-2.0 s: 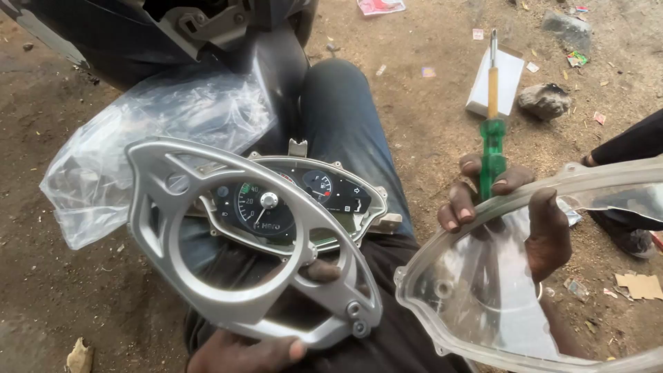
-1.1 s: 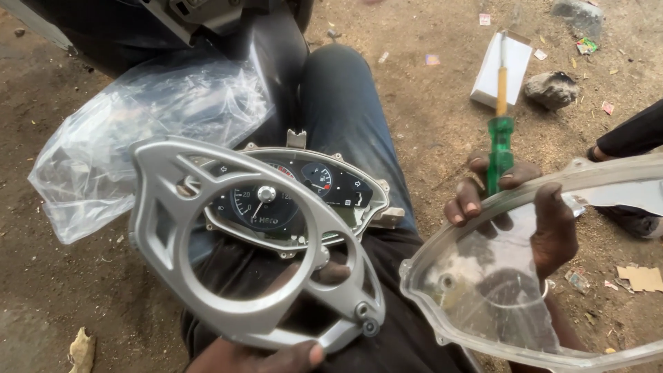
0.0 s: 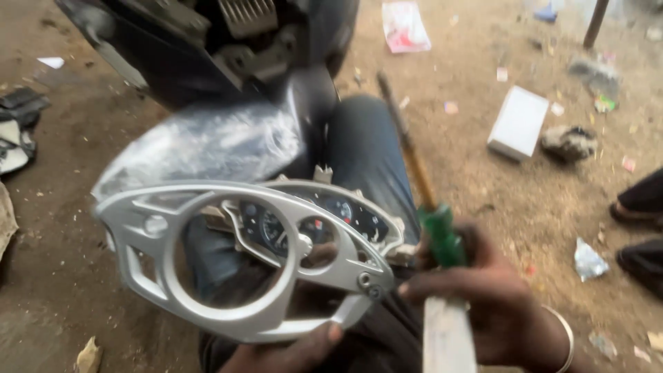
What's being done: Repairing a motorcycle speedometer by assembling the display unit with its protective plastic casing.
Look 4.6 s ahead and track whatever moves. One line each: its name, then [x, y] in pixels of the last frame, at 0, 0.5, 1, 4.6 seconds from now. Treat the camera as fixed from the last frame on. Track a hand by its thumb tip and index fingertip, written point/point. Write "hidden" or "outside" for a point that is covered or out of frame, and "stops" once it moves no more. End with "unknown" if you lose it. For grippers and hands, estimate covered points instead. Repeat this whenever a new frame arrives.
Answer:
silver speedometer bezel: [247, 259] [253, 277] [260, 299] hidden
clear plastic speedometer cover: [449, 337] [409, 311] [420, 306] [418, 313]
green-handled screwdriver: [427, 197] [393, 213] [450, 209] [424, 179]
right hand: [411, 322]/[407, 296] [387, 303]/[376, 281] [393, 308]/[393, 295] [385, 299]/[391, 269]

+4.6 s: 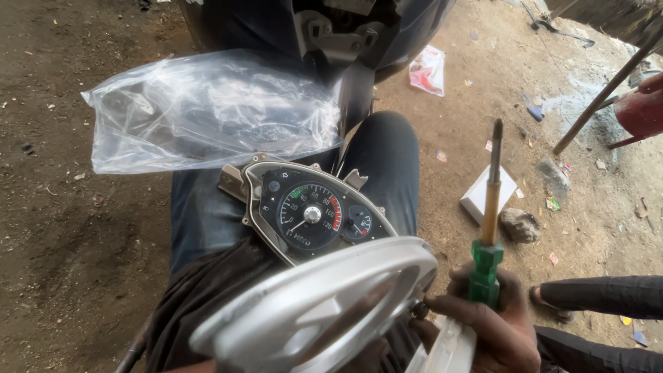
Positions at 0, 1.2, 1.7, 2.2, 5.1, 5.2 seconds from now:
clear plastic speedometer cover: [448, 350] [445, 344] [435, 338] [433, 342] [520, 370] outside
green-handled screwdriver: [489, 228] [480, 216] [455, 211] [471, 213] [605, 281] [592, 281]
right hand: [410, 326]/[429, 300] [414, 317]/[429, 298] [407, 318]/[418, 298] [424, 308]/[434, 290] outside outside

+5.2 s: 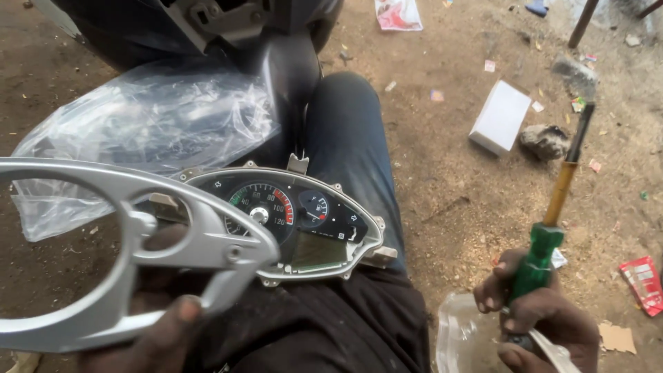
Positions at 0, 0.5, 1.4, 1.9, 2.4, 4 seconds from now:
silver speedometer bezel: [98, 252] [61, 258] [109, 239] [161, 257] [154, 294] [147, 168]
clear plastic speedometer cover: [492, 338] [468, 340] [451, 334] [459, 318] [464, 308] hidden
green-handled screwdriver: [552, 216] [512, 218] [481, 222] [471, 218] [462, 210] [450, 224]
left hand: [194, 299]/[168, 262] [165, 312]/[146, 248] [191, 322]/[197, 262] [178, 333]/[212, 268] outside/[189, 288] [113, 150]/[85, 138]
right hand: [496, 344]/[511, 334] [470, 331]/[471, 315] [466, 309]/[459, 298] [461, 293]/[456, 265] [456, 301]/[453, 273] [465, 295]/[459, 276]

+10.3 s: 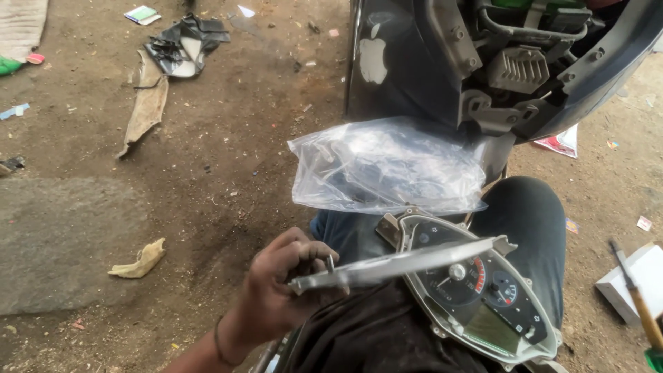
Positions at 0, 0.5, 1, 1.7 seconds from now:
silver speedometer bezel: [399, 265] [395, 266] [366, 234] [348, 222]
left hand: [346, 294]/[335, 267] [352, 298]/[335, 273] [336, 273]/[323, 253] [316, 265]/[303, 237]

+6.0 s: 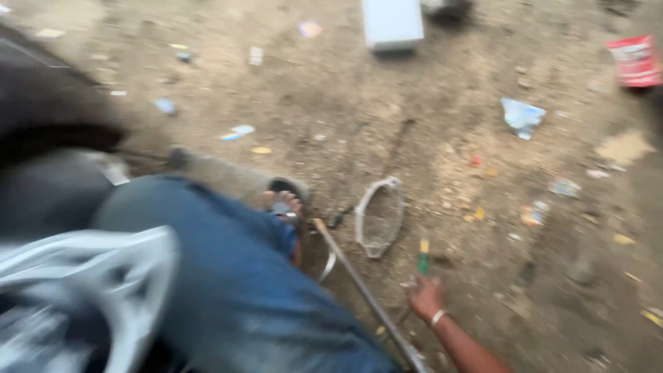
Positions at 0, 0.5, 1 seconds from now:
green-handled screwdriver: [424, 259] [460, 360] hidden
right hand: [408, 284]/[416, 272] [406, 298]/[386, 303] unknown

